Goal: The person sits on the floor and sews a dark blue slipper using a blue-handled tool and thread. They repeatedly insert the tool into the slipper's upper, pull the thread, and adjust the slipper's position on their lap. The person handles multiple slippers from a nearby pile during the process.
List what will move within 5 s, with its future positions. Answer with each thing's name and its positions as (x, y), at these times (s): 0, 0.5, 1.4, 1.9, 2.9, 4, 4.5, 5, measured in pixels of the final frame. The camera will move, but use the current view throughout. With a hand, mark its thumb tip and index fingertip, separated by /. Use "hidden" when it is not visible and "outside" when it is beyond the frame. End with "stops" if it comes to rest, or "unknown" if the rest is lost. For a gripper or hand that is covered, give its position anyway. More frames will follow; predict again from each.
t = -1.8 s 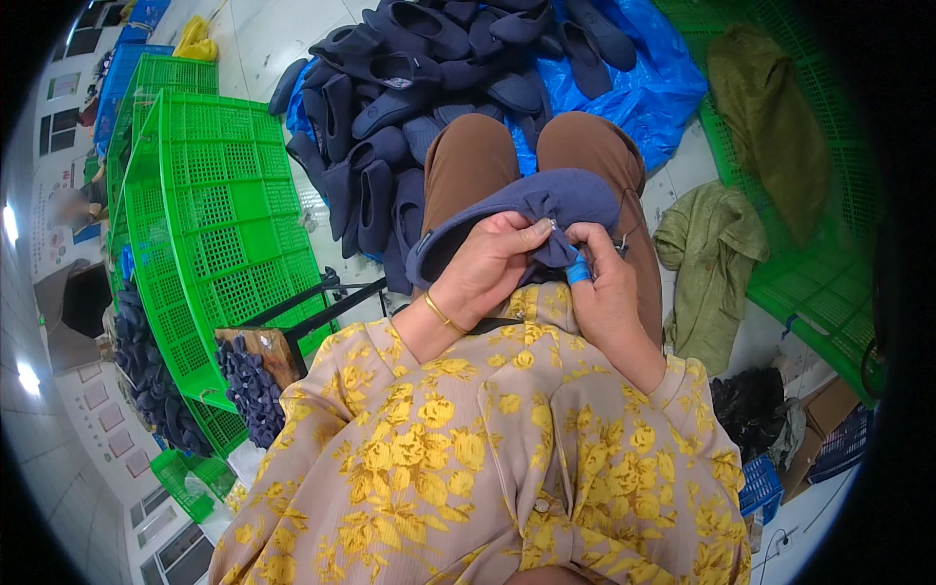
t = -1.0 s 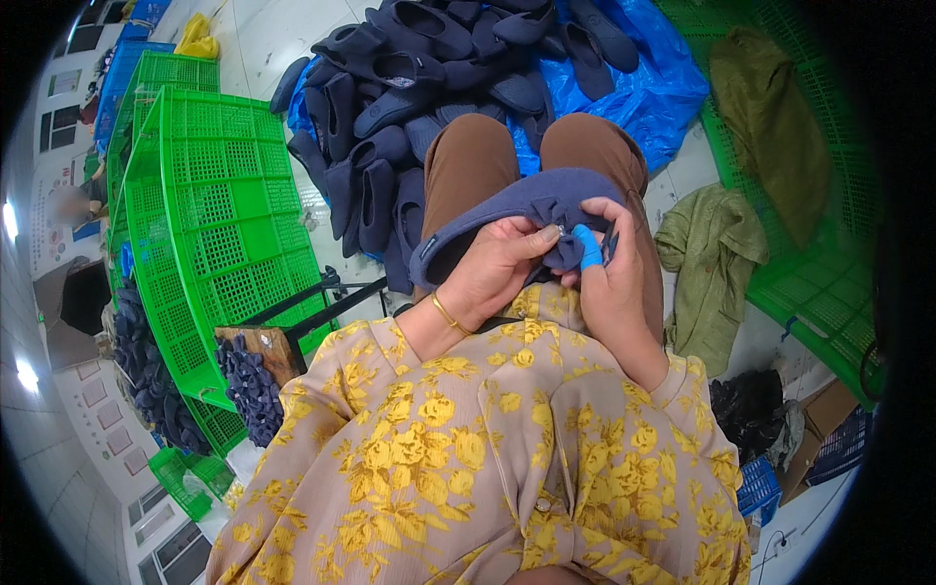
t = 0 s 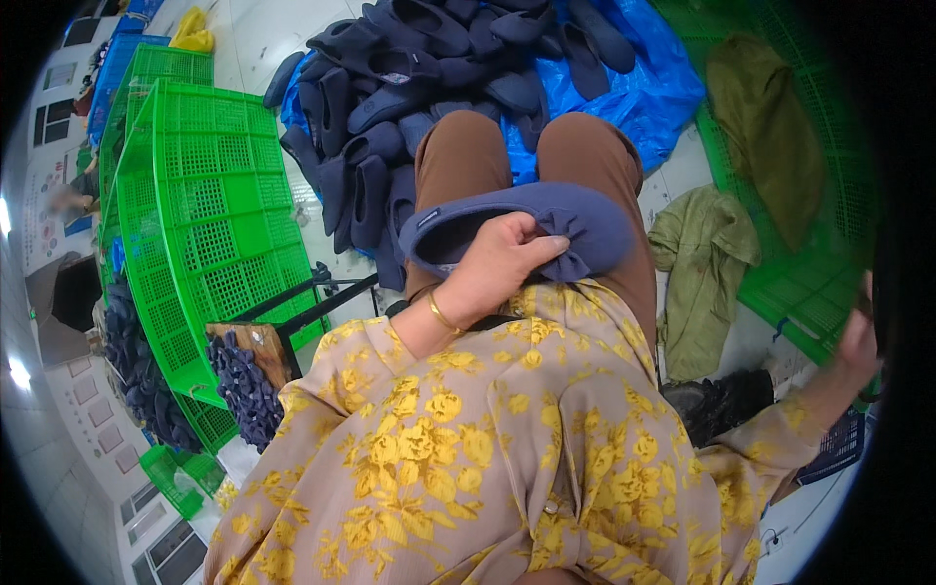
dark blue slipper with bow: (524, 216) (520, 215) (514, 218) (515, 220) (510, 214) (491, 217) (492, 202) (467, 170)
sewing needle with dark thread: (595, 218) (574, 246) (575, 248) (573, 251) (562, 236) (545, 234) (582, 158) (523, 219)
small black thread scissors: (651, 220) (637, 246) (624, 254) (610, 261) (617, 235) (571, 242) (648, 143) (581, 199)
left hand: (560, 244)/(559, 248) (555, 236)/(559, 237) (566, 245)/(564, 244) (566, 252)/(558, 253) (557, 235)/(561, 238) (556, 239)/(563, 237) (554, 245)/(552, 233) (462, 263)/(467, 246)

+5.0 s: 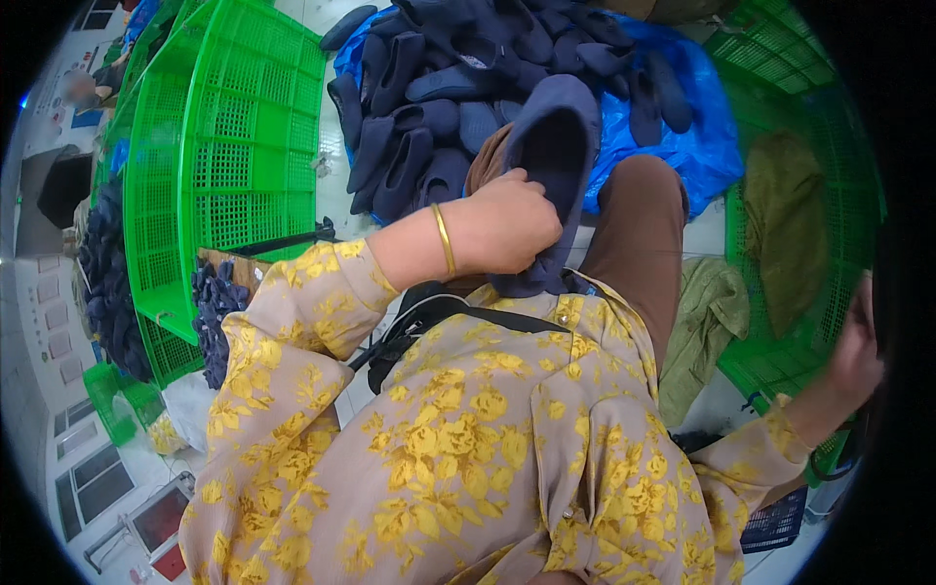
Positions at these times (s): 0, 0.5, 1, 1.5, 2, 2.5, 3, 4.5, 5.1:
dark blue slipper with bow: (553, 173) (557, 188) (571, 192) (569, 193) (571, 197) (574, 195) (576, 197) (571, 200) (564, 197)
sewing needle with dark thread: (608, 235) (549, 258) (548, 268) (545, 271) (547, 274) (544, 274) (547, 274) (557, 268) (547, 265)
small black thread scissors: (664, 235) (605, 252) (604, 249) (599, 248) (600, 250) (599, 249) (593, 249) (608, 272) (600, 256)
left hand: (519, 258)/(528, 243) (522, 267)/(522, 248) (523, 271)/(528, 254) (527, 273)/(530, 257) (526, 275)/(532, 260) (526, 276)/(533, 263) (530, 278)/(536, 264) (528, 281)/(531, 265) (522, 280)/(522, 268)

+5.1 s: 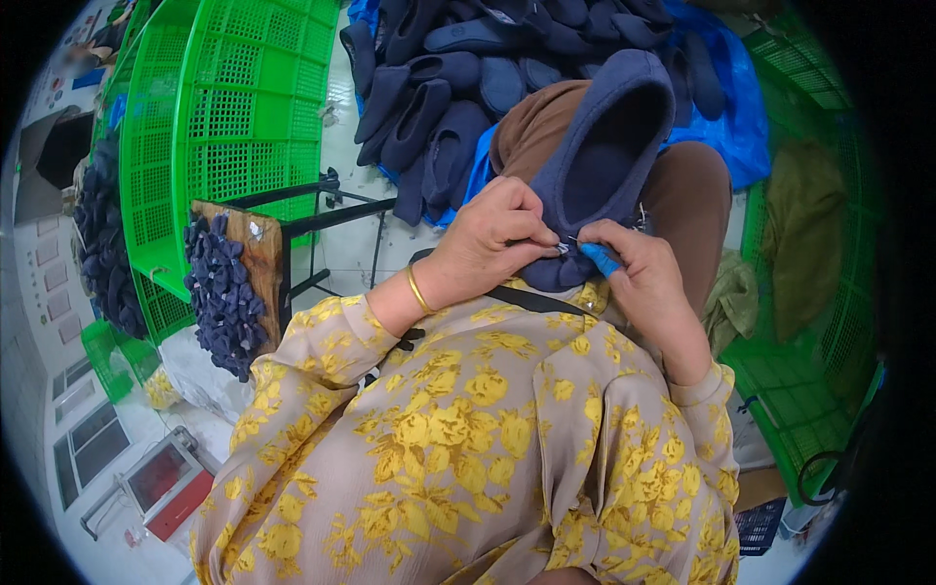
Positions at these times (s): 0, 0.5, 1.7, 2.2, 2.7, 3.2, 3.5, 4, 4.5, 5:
sewing needle with dark thread: (573, 240) (575, 231) (587, 257) (585, 257) (577, 253) (570, 255) (572, 251) (570, 247) (559, 234) (617, 177)
small black thread scissors: (632, 237) (602, 245) (654, 246) (649, 248) (618, 267) (595, 265) (622, 247) (620, 237) (640, 209) (686, 218)
left hand: (545, 253)/(547, 241) (555, 249)/(552, 212) (557, 256)/(558, 238) (557, 255)/(557, 239) (551, 259)/(546, 240) (551, 266)/(553, 250) (554, 266)/(559, 243) (554, 264)/(563, 248) (546, 265)/(556, 247) (555, 271)/(562, 258)
right hand: (609, 264)/(585, 235) (596, 253)/(582, 217) (621, 289)/(601, 253) (610, 297)/(596, 255) (602, 290)/(590, 253) (594, 285)/(585, 251) (595, 283)/(585, 249) (579, 267)/(570, 237) (586, 247)/(568, 225) (630, 189)/(636, 170)

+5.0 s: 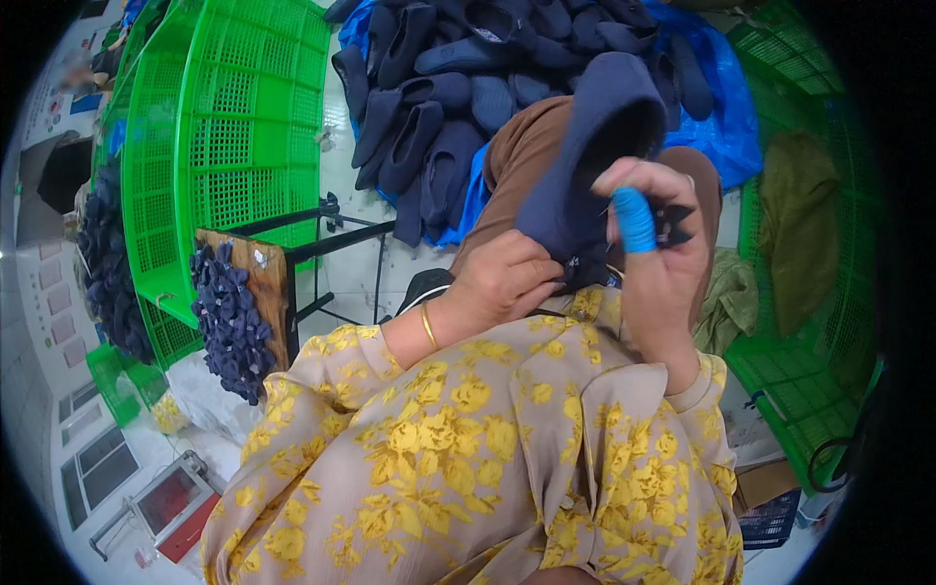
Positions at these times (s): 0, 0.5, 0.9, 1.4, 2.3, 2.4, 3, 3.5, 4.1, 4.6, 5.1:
dark blue slipper with bow: (585, 168) (579, 163) (617, 231) (598, 230) (602, 239) (599, 239) (603, 243) (602, 247) stops
sewing needle with dark thread: (603, 193) (662, 228) (682, 266) (663, 293) (637, 272) (624, 279) (662, 253) (662, 249) (703, 292) (652, 252) (642, 249)
small black thread scissors: (671, 227) (716, 249) (715, 287) (699, 309) (663, 294) (663, 297) (705, 271) (706, 267) (714, 313) (681, 290) (668, 276)
left hand: (551, 285)/(557, 272) (549, 227)/(556, 216) (610, 220)/(604, 217) (639, 198)/(641, 194) (654, 211)/(642, 205) (649, 202)/(639, 202) (645, 196)/(637, 201) (646, 202)/(638, 205) (646, 202)/(639, 191) (650, 220)/(640, 213) (646, 218)/(637, 221)
right hand: (616, 203)/(620, 184) (673, 229)/(671, 215) (688, 270)/(689, 260) (670, 294)/(670, 287) (647, 281)/(653, 266) (636, 288)/(635, 289) (664, 280)/(668, 271) (660, 271)/(667, 266) (705, 300)/(706, 292) (660, 284)/(655, 268) (651, 274)/(642, 260)

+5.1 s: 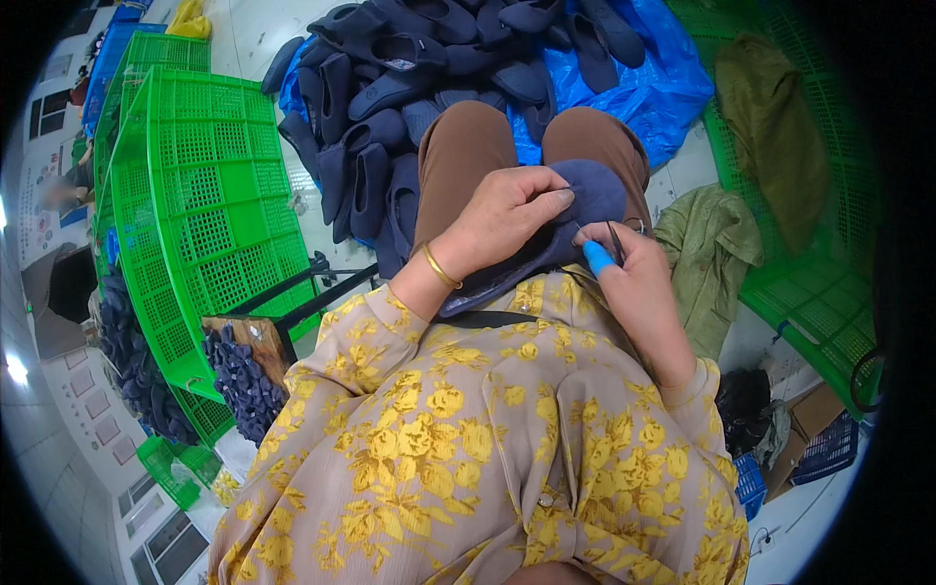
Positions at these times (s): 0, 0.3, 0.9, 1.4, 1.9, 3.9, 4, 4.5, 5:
sewing needle with dark thread: (581, 228) (577, 223) (575, 217) (576, 213) (571, 193) hidden hidden (576, 222) (574, 221)
small black thread scissors: (617, 246) (617, 245) (623, 235) (628, 233) (635, 220) hidden (853, 396) (620, 253) (614, 247)
right hand: (598, 250)/(585, 239) (596, 248)/(583, 234) (589, 239)/(582, 223) (588, 240)/(582, 222) (595, 216)/(588, 192) unknown

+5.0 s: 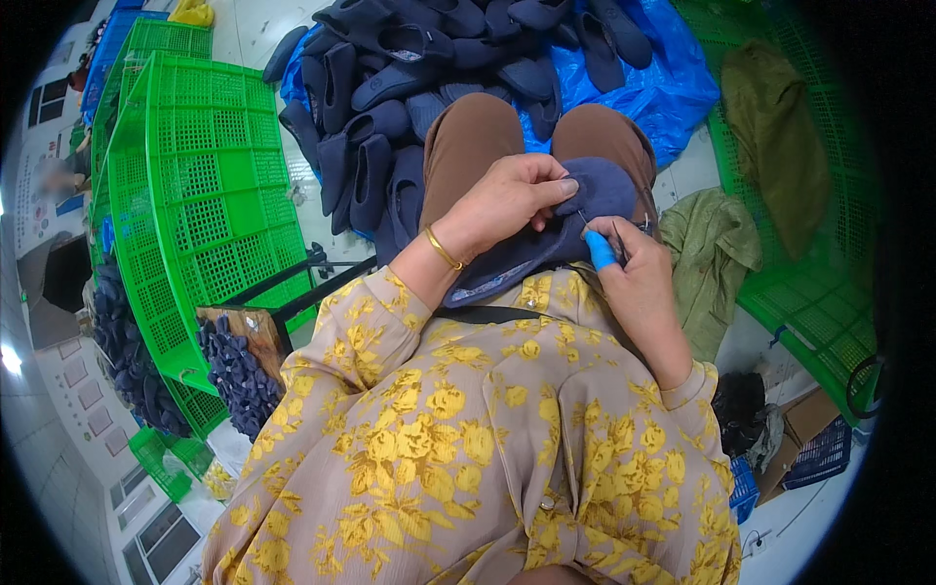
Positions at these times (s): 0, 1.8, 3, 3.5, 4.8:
sewing needle with dark thread: (582, 218) hidden (585, 217) (583, 213) (625, 200)
small black thread scissors: (622, 246) hidden (637, 235) (641, 235) (685, 221)

